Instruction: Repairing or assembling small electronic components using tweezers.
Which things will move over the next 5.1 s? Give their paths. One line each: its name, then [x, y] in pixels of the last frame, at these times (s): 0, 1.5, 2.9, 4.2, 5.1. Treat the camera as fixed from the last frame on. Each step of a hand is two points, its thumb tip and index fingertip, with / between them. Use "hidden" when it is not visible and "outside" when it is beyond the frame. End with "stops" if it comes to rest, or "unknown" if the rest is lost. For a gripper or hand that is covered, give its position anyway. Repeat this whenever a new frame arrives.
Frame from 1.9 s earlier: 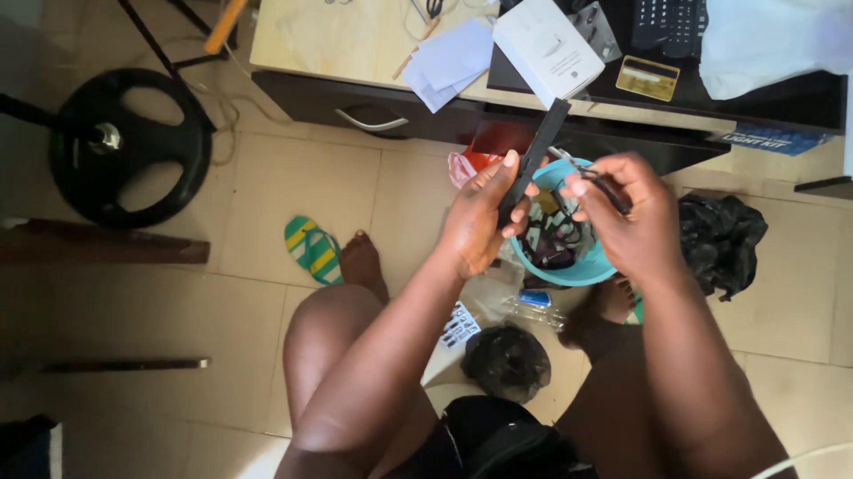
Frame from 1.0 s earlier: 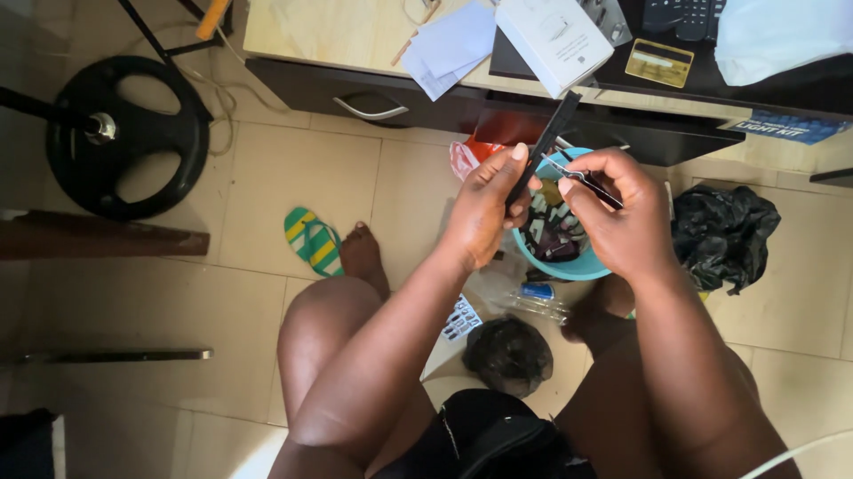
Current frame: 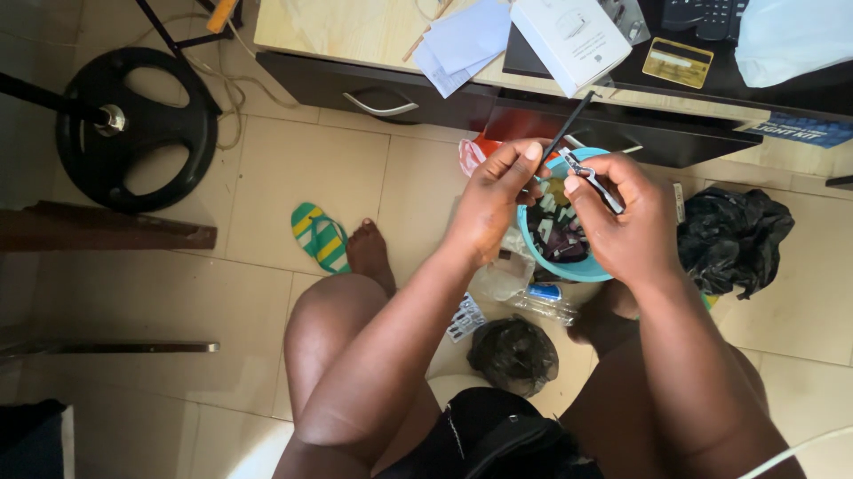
long black laptop battery casing: [557, 141] [569, 156] [548, 151] [554, 152] [554, 154]
small black-handled metal cutters: [592, 180] [609, 192] [570, 198] [578, 195] [579, 190]
left hand: [532, 150]/[551, 152] [542, 159]/[556, 176] [530, 161]/[547, 158] stops
right hand: [570, 183]/[576, 180] [583, 191]/[589, 188] [550, 188]/[562, 194] [559, 184]/[571, 188] [558, 185]/[571, 187]

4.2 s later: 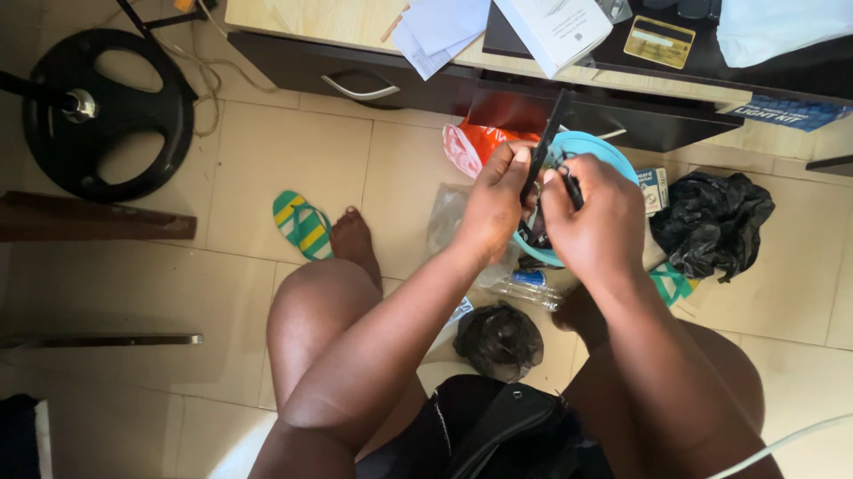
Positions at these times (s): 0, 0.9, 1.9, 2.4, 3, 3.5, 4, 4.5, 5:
long black laptop battery casing: [545, 142] [546, 144] [555, 148] [557, 142] [558, 150] [560, 151] [566, 156] [571, 156] [577, 160]
small black-handled metal cutters: [569, 184] [570, 179] [580, 183] [582, 190] [591, 183] [603, 172] [613, 172] [612, 178] [614, 179]
left hand: [526, 153]/[543, 154] [521, 151]/[542, 153] [529, 153]/[550, 157] [531, 141]/[545, 176] [535, 148]/[562, 173] [535, 148]/[562, 181] [540, 154]/[566, 183] [545, 158]/[566, 187] [550, 161]/[569, 192]
right hand: [551, 173]/[562, 177] [549, 174]/[562, 176] [556, 177]/[562, 179] [562, 184]/[571, 192] [574, 171]/[574, 171] [581, 164]/[580, 169] [593, 166]/[597, 175] [591, 179]/[592, 182] [600, 184]/[603, 193]

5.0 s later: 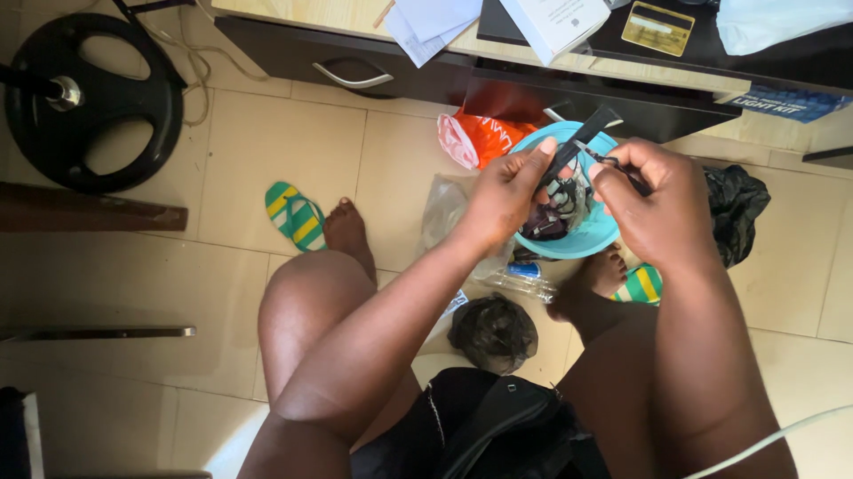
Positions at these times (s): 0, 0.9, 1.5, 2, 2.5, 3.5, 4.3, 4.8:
long black laptop battery casing: [573, 146] [565, 145] stops
small black-handled metal cutters: [610, 165] [605, 164] [600, 143] [597, 156] [601, 156] [601, 158] [621, 133] [614, 140]
left hand: [546, 147]/[565, 179] [541, 143]/[562, 173] [537, 143]/[553, 172] [529, 135]/[552, 167] [535, 136]/[556, 167] [535, 138]/[552, 169] stops
right hand: [596, 170]/[599, 179] [583, 168]/[587, 175] [597, 150]/[589, 168] [581, 160]/[584, 177] [587, 159]/[588, 172] [581, 163]/[582, 176] [619, 142]/[616, 160] [604, 148]/[602, 170]

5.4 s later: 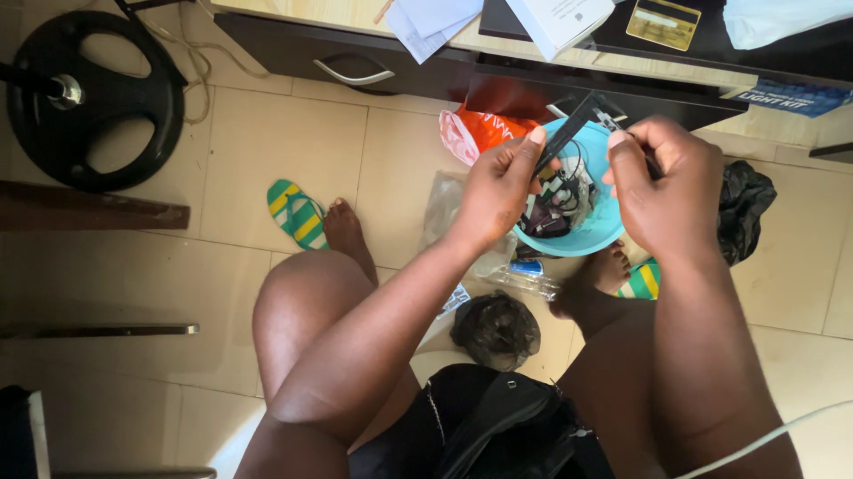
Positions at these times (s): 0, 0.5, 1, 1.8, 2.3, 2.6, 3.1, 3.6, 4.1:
long black laptop battery casing: [565, 134] [565, 136] [564, 135] [564, 136] [563, 134] [564, 137] [563, 136] [562, 140] [516, 112]
small black-handled metal cutters: [618, 133] [620, 131] [610, 139] [612, 141] [613, 137] [613, 138] [612, 135] [601, 138] [637, 108]
left hand: [539, 134]/[555, 168] [537, 135]/[554, 171] [541, 137]/[547, 168] [542, 140]/[542, 162] [540, 136]/[545, 160] [544, 140]/[547, 165] [541, 138]/[547, 168] [536, 138]/[553, 172] [491, 101]/[541, 96]
right hand: [616, 137]/[612, 156] [617, 138]/[613, 157] [604, 145]/[601, 165] [608, 146]/[604, 164] [610, 144]/[607, 165] [608, 143]/[605, 164] [604, 143]/[601, 166] [597, 144]/[595, 163] [636, 123]/[633, 124]

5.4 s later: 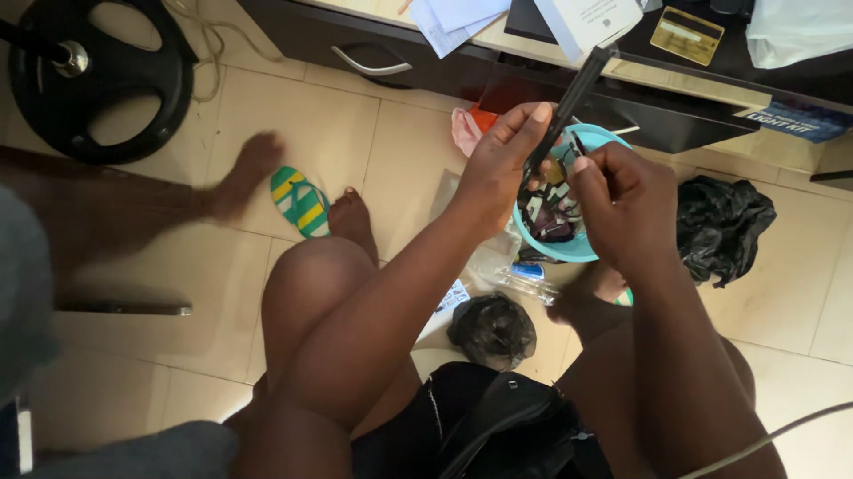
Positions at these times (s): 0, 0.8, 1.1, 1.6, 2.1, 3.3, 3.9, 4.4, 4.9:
long black laptop battery casing: [565, 113] [578, 120] [582, 123] [584, 131] [585, 130] [583, 134] [582, 137] [564, 123] [563, 118]
small black-handled metal cutters: [581, 152] [590, 159] [594, 159] [611, 152] [614, 155] [653, 125] [628, 144] [617, 146] [585, 153]
left hand: [541, 109]/[559, 119] [553, 118]/[574, 126] [558, 121]/[572, 132] [564, 129]/[579, 138] [560, 126]/[577, 134] [560, 133]/[573, 143] [559, 131]/[574, 142] [543, 113]/[578, 124] [537, 105]/[577, 117]
right hand: [578, 163]/[580, 183] [591, 168]/[585, 185] [592, 172]/[591, 184] [610, 157]/[608, 172] [605, 168]/[599, 178] [641, 145]/[632, 162] [622, 152]/[616, 173] [622, 154]/[612, 173] [582, 166]/[583, 179]

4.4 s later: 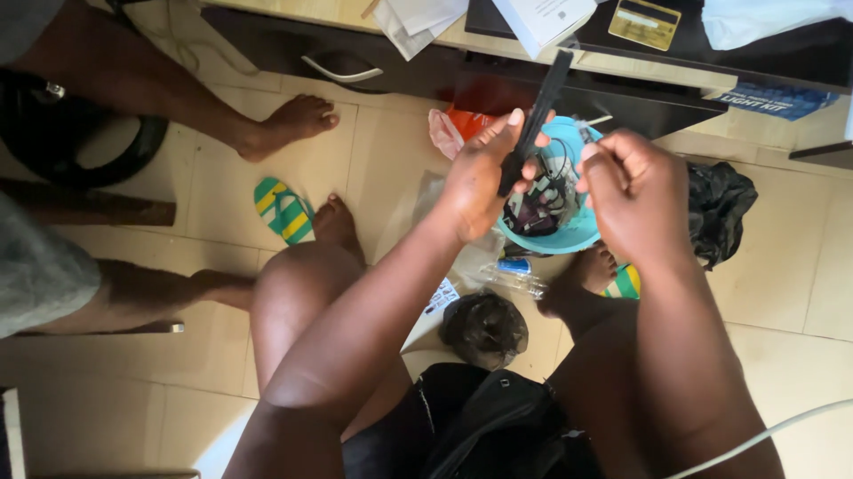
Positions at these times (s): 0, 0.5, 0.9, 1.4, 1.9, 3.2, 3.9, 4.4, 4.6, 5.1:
long black laptop battery casing: [536, 122] [534, 117] [540, 122] [535, 111] [534, 114] [558, 131] [558, 125] [543, 117] [537, 108] [540, 102]
small black-handled metal cutters: [588, 141] [557, 150] [552, 160] [545, 160] [541, 166] [559, 217] [555, 216] [548, 198] [540, 202] [537, 206]
left hand: [515, 113]/[549, 122] [508, 106]/[548, 116] [523, 115]/[552, 129] [513, 110]/[548, 119] [515, 105]/[551, 112] [534, 123]/[578, 121] [535, 125]/[574, 119] [518, 113]/[558, 107] [515, 104]/[558, 100] [513, 101]/[559, 96]
right hand: [592, 149]/[585, 167] [555, 162]/[557, 176] [550, 171]/[555, 180] [548, 172]/[553, 181] [544, 176]/[549, 185] [555, 229]/[565, 242] [543, 223]/[557, 233] [536, 208]/[548, 222] [537, 209]/[549, 225] [529, 216]/[541, 225]

